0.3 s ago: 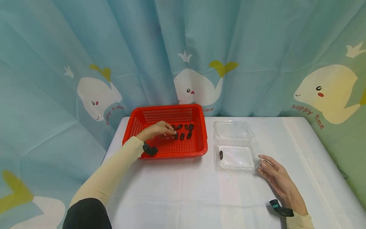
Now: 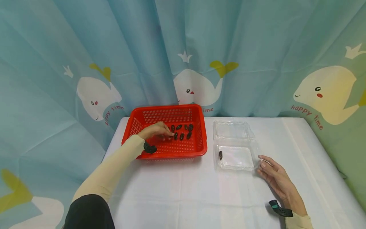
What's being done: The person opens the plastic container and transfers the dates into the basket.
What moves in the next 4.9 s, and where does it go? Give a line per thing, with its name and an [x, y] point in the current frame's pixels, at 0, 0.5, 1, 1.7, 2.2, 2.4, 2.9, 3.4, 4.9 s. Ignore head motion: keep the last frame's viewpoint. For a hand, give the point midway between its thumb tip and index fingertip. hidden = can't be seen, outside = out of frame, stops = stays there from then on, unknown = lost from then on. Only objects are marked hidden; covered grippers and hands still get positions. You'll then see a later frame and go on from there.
left hand: [172, 137] [169, 139] [169, 139] [174, 131] [188, 135] [195, 139] [211, 148] [223, 152] [226, 155]

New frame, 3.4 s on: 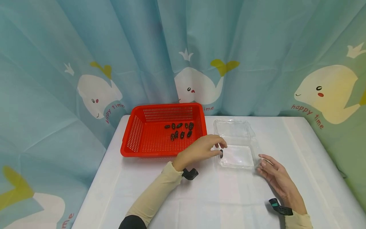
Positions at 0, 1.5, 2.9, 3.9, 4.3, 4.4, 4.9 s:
dark brown date: [221, 153] hidden hidden [215, 140] [203, 129] [198, 128] [180, 125]
left hand: [224, 151] [227, 153] [229, 160] [217, 139] [203, 127] [199, 126] [179, 125]

